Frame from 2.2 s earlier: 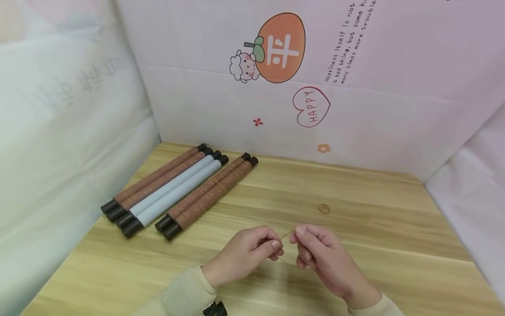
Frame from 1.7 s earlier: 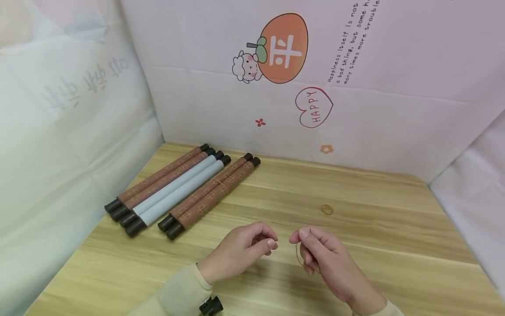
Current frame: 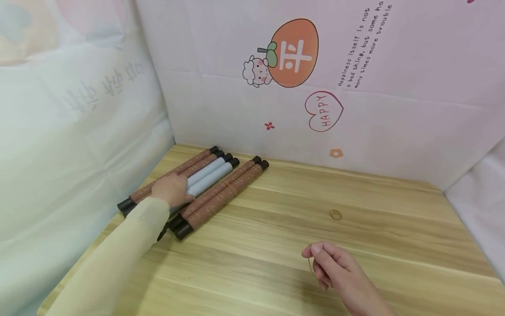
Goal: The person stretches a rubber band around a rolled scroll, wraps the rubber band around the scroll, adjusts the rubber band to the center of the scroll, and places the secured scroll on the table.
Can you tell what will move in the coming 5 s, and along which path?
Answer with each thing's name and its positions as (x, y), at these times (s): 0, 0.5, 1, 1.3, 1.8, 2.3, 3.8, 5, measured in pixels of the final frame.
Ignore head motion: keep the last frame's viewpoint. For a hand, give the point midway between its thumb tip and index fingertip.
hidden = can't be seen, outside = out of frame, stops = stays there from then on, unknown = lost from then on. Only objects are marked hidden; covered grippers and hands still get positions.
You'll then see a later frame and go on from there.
light blue rolled scroll: (189, 189) (190, 188) (189, 188) (189, 188) (188, 188) (186, 187) (188, 182) (230, 230)
tan rubber band: (311, 262) (310, 264) (309, 265) (308, 265) (307, 265) (307, 265) (311, 261) (332, 250)
left hand: (193, 193) (193, 193) (195, 195) (195, 195) (194, 194) (193, 188) (198, 186) (238, 229)
right hand: (313, 253) (312, 254) (311, 255) (310, 255) (309, 255) (309, 255) (311, 254) (332, 245)

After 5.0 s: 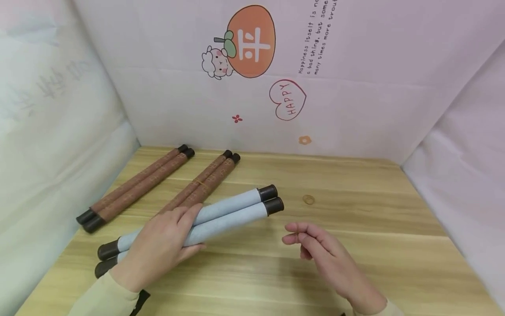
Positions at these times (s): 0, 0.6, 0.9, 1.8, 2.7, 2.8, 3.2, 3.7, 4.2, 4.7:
light blue rolled scroll: (193, 228) (196, 241) (201, 247) (211, 255) (212, 255) (212, 255) (212, 255) (217, 254) (217, 253) (215, 248)
tan rubber band: (299, 235) (306, 231) (307, 237) (288, 252) (282, 252) (282, 252) (278, 252) (277, 250) (274, 247) (274, 230)
left hand: (207, 226) (210, 239) (214, 245) (226, 255) (225, 256) (225, 255) (226, 255) (233, 252) (242, 249) (241, 241)
right hand: (298, 231) (302, 229) (299, 232) (285, 254) (286, 257) (286, 256) (286, 250) (286, 249) (286, 240) (290, 231)

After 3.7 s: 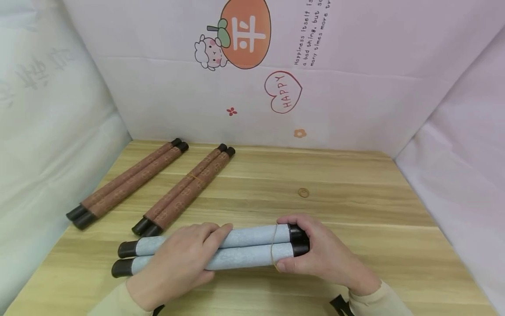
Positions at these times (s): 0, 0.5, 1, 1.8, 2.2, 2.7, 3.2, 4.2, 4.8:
light blue rolled scroll: (211, 250) (212, 249) (210, 244) (210, 247) (208, 240) (204, 236) (206, 235) (210, 232) (206, 236)
tan rubber band: (273, 245) (270, 242) (270, 225) (272, 223) (272, 219) (272, 220) (268, 231) (275, 221) (275, 243)
left hand: (229, 248) (238, 244) (236, 236) (240, 238) (233, 229) (229, 222) (231, 225) (229, 223) (225, 231)
right hand: (282, 244) (282, 235) (286, 226) (278, 233) (284, 243) (277, 258) (276, 276) (312, 253) (308, 235)

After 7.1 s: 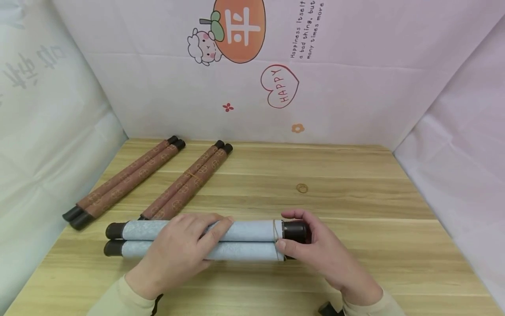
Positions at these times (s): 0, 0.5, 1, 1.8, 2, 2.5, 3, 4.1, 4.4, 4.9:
light blue rolled scroll: (204, 240) (204, 238) (207, 237) (214, 244) (218, 245) (227, 243) (212, 240) (220, 249) (226, 247) (242, 241)
tan rubber band: (276, 239) (273, 228) (271, 218) (276, 217) (275, 218) (283, 219) (270, 215) hidden hidden hidden
left hand: (228, 236) (226, 231) (228, 230) (235, 234) (238, 235) (246, 233) (235, 229) (249, 243) (251, 245) (229, 238)
right hand: (285, 229) (285, 229) (276, 234) (274, 220) (271, 223) (259, 228) (298, 211) (283, 241) (281, 245) (292, 242)

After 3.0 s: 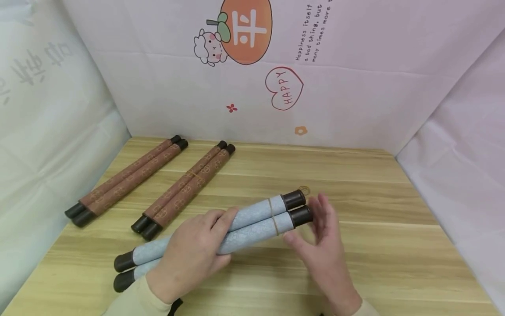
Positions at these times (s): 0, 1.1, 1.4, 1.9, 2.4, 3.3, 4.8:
light blue rolled scroll: (215, 241) (222, 249) (229, 248) (245, 242) (240, 240) (242, 243) (244, 243)
tan rubber band: (273, 216) hidden hidden hidden (293, 239) hidden (279, 242)
left hand: (238, 230) (251, 244) (253, 246) (231, 238) (224, 238) (228, 241) (229, 240)
right hand: (301, 213) (285, 243) (284, 246) (295, 244) (295, 241) (293, 246) (287, 247)

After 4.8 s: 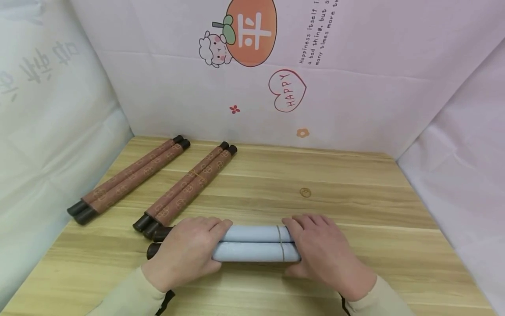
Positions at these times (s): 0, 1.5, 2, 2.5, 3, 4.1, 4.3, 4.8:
light blue rolled scroll: (245, 243) (252, 245) (250, 245) (253, 246) (258, 247) (258, 250) (260, 251) (263, 252)
tan rubber band: (281, 243) (275, 245) (273, 245) hidden hidden (265, 247) stops
left hand: (231, 240) (236, 242) (235, 243) (237, 244) (242, 245) (242, 248) (243, 249) (247, 249)
right hand: (288, 248) (272, 248) (284, 247) (278, 248) (264, 253) (266, 259) (263, 260) (257, 258)

